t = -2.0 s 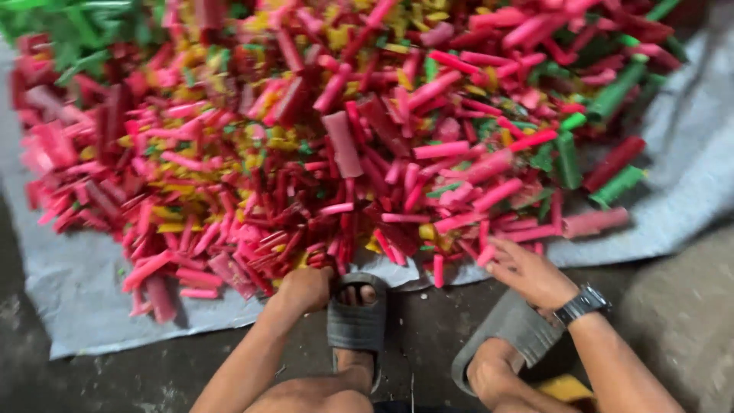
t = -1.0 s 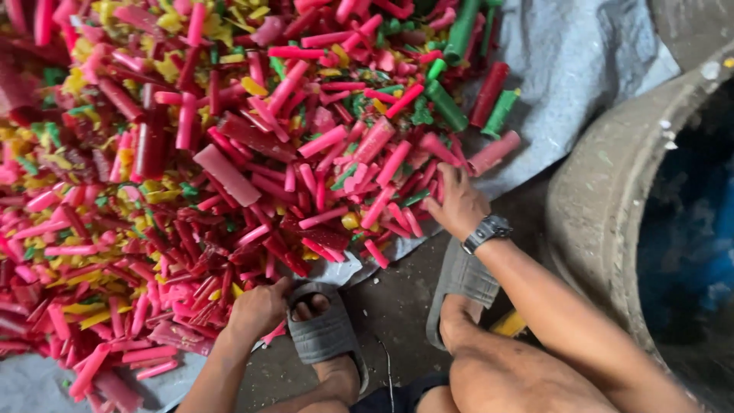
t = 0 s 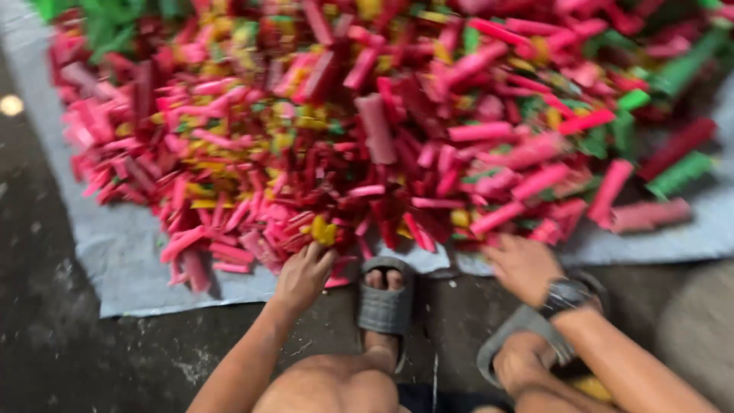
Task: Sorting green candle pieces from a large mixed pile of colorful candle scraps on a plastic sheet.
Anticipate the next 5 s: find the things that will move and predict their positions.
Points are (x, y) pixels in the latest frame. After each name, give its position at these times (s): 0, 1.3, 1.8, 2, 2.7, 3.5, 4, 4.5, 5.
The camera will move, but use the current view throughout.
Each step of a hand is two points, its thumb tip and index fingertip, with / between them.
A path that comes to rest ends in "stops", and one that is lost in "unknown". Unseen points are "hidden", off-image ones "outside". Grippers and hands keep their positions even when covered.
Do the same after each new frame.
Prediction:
thick dark green candle piece: (624, 133) (624, 133) (624, 133) (624, 133) (624, 133) (611, 138) (605, 145) (606, 143) (621, 149)
left hand: (329, 266)/(331, 251) (386, 250)/(381, 239) (446, 207)/(442, 190) (457, 213)/(444, 189) (471, 157)/(483, 139) (494, 192)/(485, 169) (477, 199)/(483, 171) (481, 207)/(473, 180) (490, 205)/(484, 175)
right hand: (496, 270)/(483, 253) (565, 218)/(563, 209) (542, 146)/(551, 110) (523, 146)/(521, 118) (491, 158)/(488, 132) (578, 151)/(585, 130) (577, 163)/(589, 135) (586, 164)/(595, 138) (601, 174)/(616, 142)

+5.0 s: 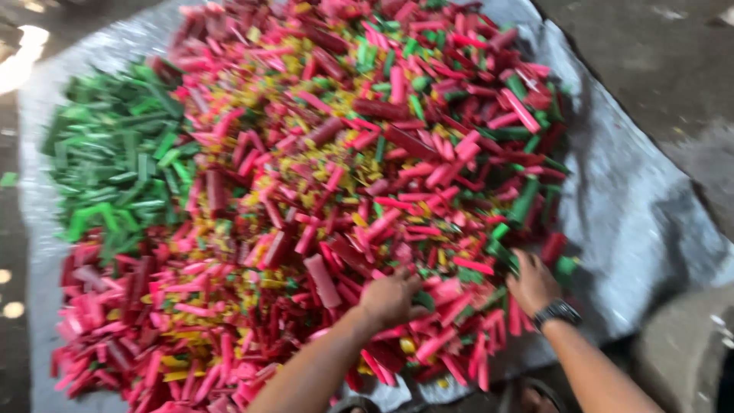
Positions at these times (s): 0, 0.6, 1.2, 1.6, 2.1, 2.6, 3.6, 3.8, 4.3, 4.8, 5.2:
thick dark green candle piece: (507, 259) (507, 265) (514, 262) (522, 242) (414, 259) (375, 261) hidden hidden hidden hidden hidden
long thick green candle: (523, 201) (523, 201) (523, 201) (523, 201) (523, 201) (523, 201) (523, 201) (523, 201) (512, 208) (430, 276) (436, 270)
chipped green candle stub: (565, 270) (565, 270) (565, 270) (565, 270) (565, 270) (565, 270) hidden hidden hidden hidden (551, 280)
left hand: (422, 315)/(415, 291) (428, 325)/(420, 298) (431, 323)/(425, 290) (415, 277)/(413, 274) (435, 263)/(432, 261) (401, 261)/(397, 257) (338, 286)/(318, 242) (334, 299)/(310, 254) (359, 284)/(335, 243) (393, 310)/(387, 283) (393, 308)/(392, 266)
right hand: (511, 278)/(514, 252) (518, 289)/(522, 260) (525, 283)/(530, 256) (517, 253)/(527, 250) (436, 284)/(433, 262) (442, 284)/(432, 246) (536, 246)/(536, 240) (497, 228)/(509, 223) (502, 251)/(500, 243) (521, 263)/(527, 248) (546, 277)/(565, 262)

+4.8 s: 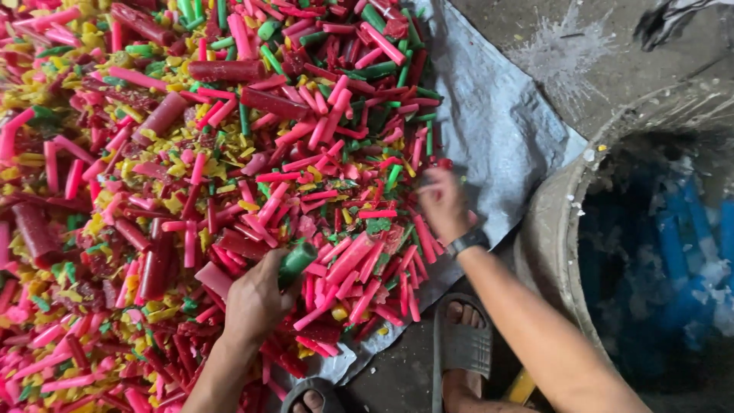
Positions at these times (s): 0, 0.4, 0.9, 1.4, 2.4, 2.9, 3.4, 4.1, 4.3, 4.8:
long thick green candle: (295, 262) (293, 260) (314, 268) (280, 276) hidden hidden hidden hidden hidden hidden
chipped green candle stub: hidden (457, 198) (340, 245) (303, 254) hidden hidden hidden hidden hidden hidden
bunch of thin bright green candle sticks: hidden hidden hidden hidden hidden (380, 164) (367, 165) (305, 246) (271, 278) (278, 277)
left hand: (304, 282)/(290, 255) (300, 283)/(289, 237) (338, 270)/(335, 257) (318, 287)/(310, 271) outside (243, 288)/(236, 263) (299, 278)/(294, 258) (281, 215)/(312, 202) (262, 250)/(284, 250) (277, 251)/(286, 263)
right hand: (425, 191)/(427, 175) (454, 196)/(468, 176) (363, 226)/(351, 201) (404, 234)/(403, 219) (382, 228)/(364, 213) (374, 173)/(392, 151) (368, 173)/(368, 161) (308, 230)/(277, 189) (382, 171)/(380, 167) (400, 223)/(394, 207)

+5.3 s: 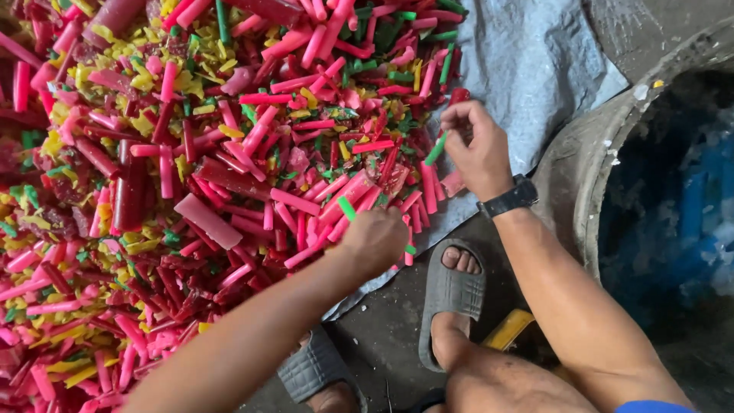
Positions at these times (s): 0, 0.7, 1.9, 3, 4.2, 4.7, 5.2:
bunch of thin bright green candle sticks: (358, 218) (305, 162) (265, 172) (340, 184) hidden hidden hidden
bunch of dark green candle sticks: hidden hidden hidden hidden hidden (329, 152) (377, 122)
left hand: (389, 234)/(389, 235) (344, 182)/(332, 152) (279, 187)/(275, 191) (368, 205)/(356, 183) (324, 198)/(332, 181) (236, 185)/(223, 165) (261, 167)/(253, 168)
right hand: (450, 134)/(445, 116) (408, 177)/(404, 171) (334, 187)/(331, 168) (335, 193)/(335, 154) (330, 164)/(321, 137) (330, 168)/(325, 141) (367, 128)/(365, 118)

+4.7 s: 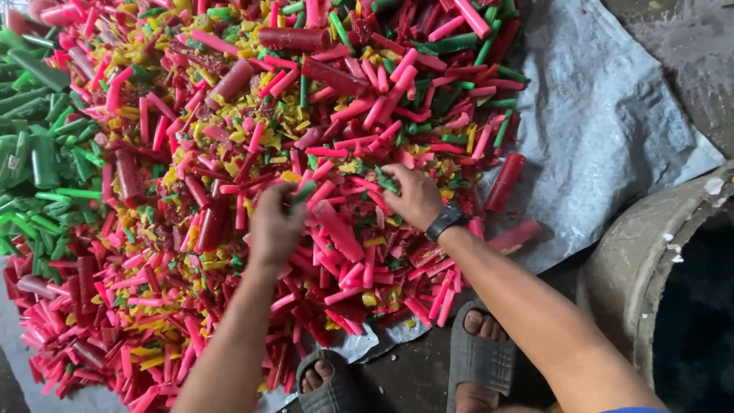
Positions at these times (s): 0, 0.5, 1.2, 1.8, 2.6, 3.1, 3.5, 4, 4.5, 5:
handful of green candle scraps: (302, 193) (306, 193) (340, 214) (337, 209) (296, 68) (298, 102) (339, 128) (399, 96) (344, 133) (348, 227)
bunch of dark green candle sticks: (388, 180) (435, 155) (407, 83) (382, 122) (425, 82) (421, 83) (471, 96) (415, 102) (388, 136) (375, 215)
left hand: (305, 207)/(296, 189) (328, 194)/(321, 194) (359, 217)/(353, 204) (356, 206)/(352, 192) (300, 83)/(288, 78) (298, 115)/(291, 106) (359, 146)/(348, 132) (407, 109)/(394, 108) (362, 148)/(352, 131) (367, 246)/(362, 220)
right hand: (387, 195)/(384, 170) (424, 161)/(423, 151) (395, 98)/(412, 78) (373, 145)/(389, 127) (412, 91)/(422, 74) (419, 95)/(425, 78) (453, 103)/(460, 106) (404, 120)/(409, 114) (380, 158)/(371, 124) (370, 241)/(356, 199)

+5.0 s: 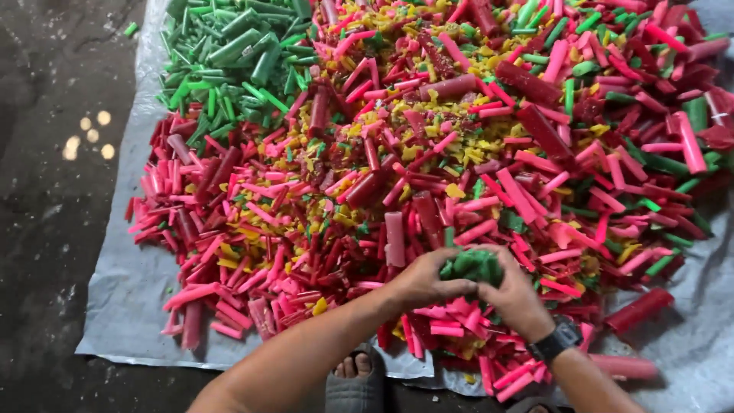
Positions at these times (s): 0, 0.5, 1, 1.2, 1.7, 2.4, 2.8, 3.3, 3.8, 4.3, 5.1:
handful of green candle scraps: (461, 266) (257, 83) hidden hidden hidden hidden hidden hidden hidden hidden hidden
bunch of dark green candle sticks: (487, 268) (501, 305) (450, 266) (397, 235) hidden hidden hidden hidden hidden hidden hidden
thick dark green candle: (663, 164) (663, 164) (663, 164) (663, 164) (663, 164) (618, 193) (599, 205) (501, 217) (522, 213) (516, 221) (536, 195)
left hand: (475, 291)/(473, 267) (274, 89)/(263, 79) (450, 289)/(433, 241) (406, 244)/(410, 233) (214, 171)/(216, 163) (389, 300)/(389, 247) (390, 285)/(399, 230) (441, 248)/(423, 233) (446, 258)/(431, 235) (445, 256)/(432, 232) (448, 253)/(437, 230)
right hand: (473, 288)/(474, 247) (500, 289)/(489, 286) (468, 249)/(447, 237) (429, 251)/(413, 232) (540, 289)/(534, 278) (579, 186)/(584, 167) (541, 225)/(562, 216) (516, 210)/(509, 202) (545, 186)/(547, 166) (514, 226)/(514, 220) (649, 190)/(656, 192)

